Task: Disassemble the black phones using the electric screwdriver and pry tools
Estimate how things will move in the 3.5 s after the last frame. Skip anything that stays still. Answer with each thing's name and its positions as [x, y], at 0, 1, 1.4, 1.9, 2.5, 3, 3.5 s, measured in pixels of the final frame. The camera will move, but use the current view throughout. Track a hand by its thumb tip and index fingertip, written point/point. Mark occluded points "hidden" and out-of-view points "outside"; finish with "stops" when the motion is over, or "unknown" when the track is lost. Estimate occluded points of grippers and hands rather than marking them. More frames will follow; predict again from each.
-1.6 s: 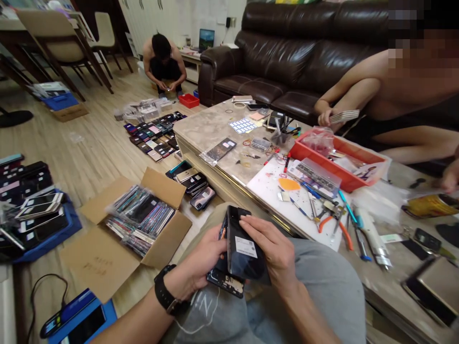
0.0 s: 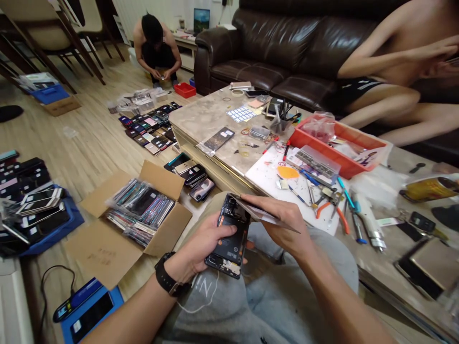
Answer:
black phone body: [229, 239] [230, 236] [226, 236] [219, 235] [210, 233] [255, 313] outside
black phone back cover: [264, 214] [285, 170] [266, 167] [249, 153] [240, 150] stops
left hand: [243, 229]/[243, 221] [241, 230]/[240, 221] [234, 220]/[237, 223] unknown
right hand: [257, 216]/[242, 198] [274, 178]/[274, 182] [262, 166]/[262, 171] [248, 150]/[246, 152] [216, 154]/[214, 157] [270, 289]/[270, 277] [366, 309]/[357, 313]

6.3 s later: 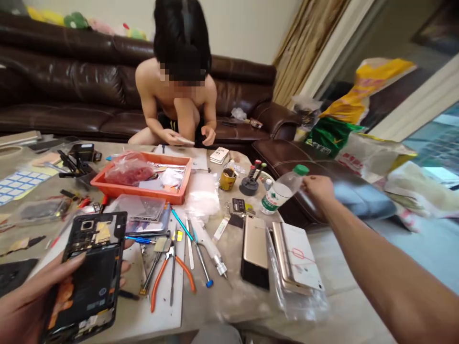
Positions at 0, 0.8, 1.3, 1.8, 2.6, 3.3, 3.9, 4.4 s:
black phone body: hidden [43, 280] outside outside [48, 332] [62, 332] stops
blue pry tool: [140, 240] [140, 240] [140, 240] [136, 240] [126, 243] [137, 247] [137, 245] [144, 241]

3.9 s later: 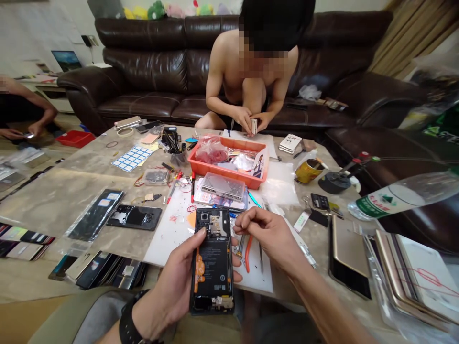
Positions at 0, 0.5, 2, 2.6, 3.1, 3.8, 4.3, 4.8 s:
black phone body: [212, 261] [211, 262] [201, 256] [202, 231] [200, 232] [200, 229] [199, 224] [201, 224]
left hand: [207, 230]/[233, 242] [206, 231]/[233, 243] [192, 224]/[221, 234] [204, 242]/[195, 208] [205, 239]/[192, 204] [203, 237]/[192, 202] [203, 234]/[191, 199] [205, 231]/[193, 200]
right hand: [244, 225]/[242, 225] [255, 222]/[259, 232] [239, 205]/[238, 225] [225, 227]/[223, 231] [227, 225]/[226, 229] [279, 225]/[282, 211] unknown

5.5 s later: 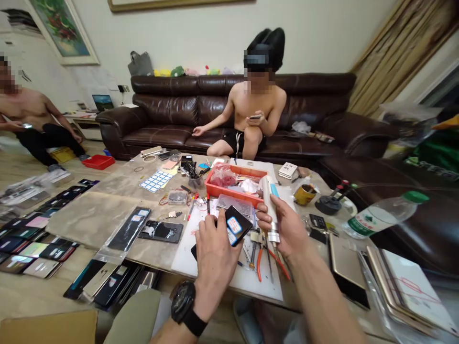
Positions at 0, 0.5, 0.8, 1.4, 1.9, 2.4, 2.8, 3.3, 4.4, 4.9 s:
black phone body: [231, 228] [231, 259] [238, 264] [254, 277] [250, 276] [253, 278] [249, 278] [244, 273] [248, 281] [249, 282]
white and blue electric screwdriver: [270, 207] [259, 192] [272, 194] [294, 206] [310, 215] [314, 211] [312, 208] [314, 211] [309, 217] [302, 216]
left hand: [235, 237]/[224, 210] [217, 221]/[244, 241] [221, 228]/[253, 250] [236, 236]/[262, 250] [234, 235]/[268, 252] [238, 235]/[261, 244] [233, 237]/[264, 260] [227, 233]/[263, 260] [253, 268]/[254, 253] [255, 270]/[258, 259]
right hand: [268, 193]/[261, 194] [307, 171]/[274, 187] [313, 189]/[274, 201] unknown

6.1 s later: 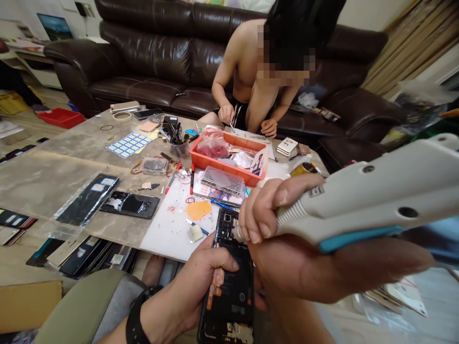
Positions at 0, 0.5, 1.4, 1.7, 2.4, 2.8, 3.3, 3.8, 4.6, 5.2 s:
black phone body: [229, 279] [230, 285] [237, 288] [238, 289] [243, 291] [244, 292] [248, 293] [241, 285] stops
white and blue electric screwdriver: [355, 199] [351, 204] [376, 205] hidden [400, 204] [388, 204] [385, 198] [399, 195] [386, 193] [386, 193]
left hand: [239, 266]/[245, 237] [239, 271]/[241, 239] [245, 280]/[249, 250] [246, 286]/[250, 244] [248, 290]/[254, 254] [249, 293]/[258, 253] [258, 299]/[266, 258] [245, 287]/[255, 262] stops

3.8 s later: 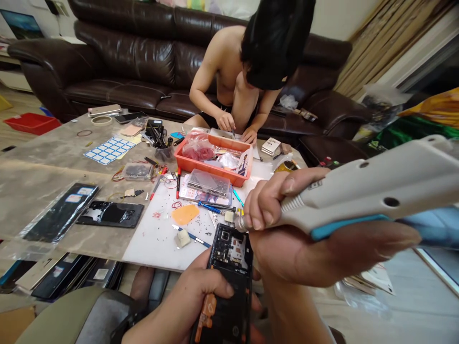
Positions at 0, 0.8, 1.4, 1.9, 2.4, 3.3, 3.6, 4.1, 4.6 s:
black phone body: [227, 289] [225, 287] [225, 287] [222, 285] [221, 285] stops
white and blue electric screwdriver: [348, 191] [338, 189] [337, 190] [338, 190] [322, 190] [346, 189] [343, 189] [346, 190] [356, 192]
left hand: [229, 290]/[241, 263] [229, 290]/[240, 263] [229, 291]/[241, 261] [226, 284]/[236, 260] [229, 282]/[238, 255] [225, 281]/[236, 259] [224, 278]/[235, 255] [226, 282]/[234, 258] [224, 281]/[233, 259]

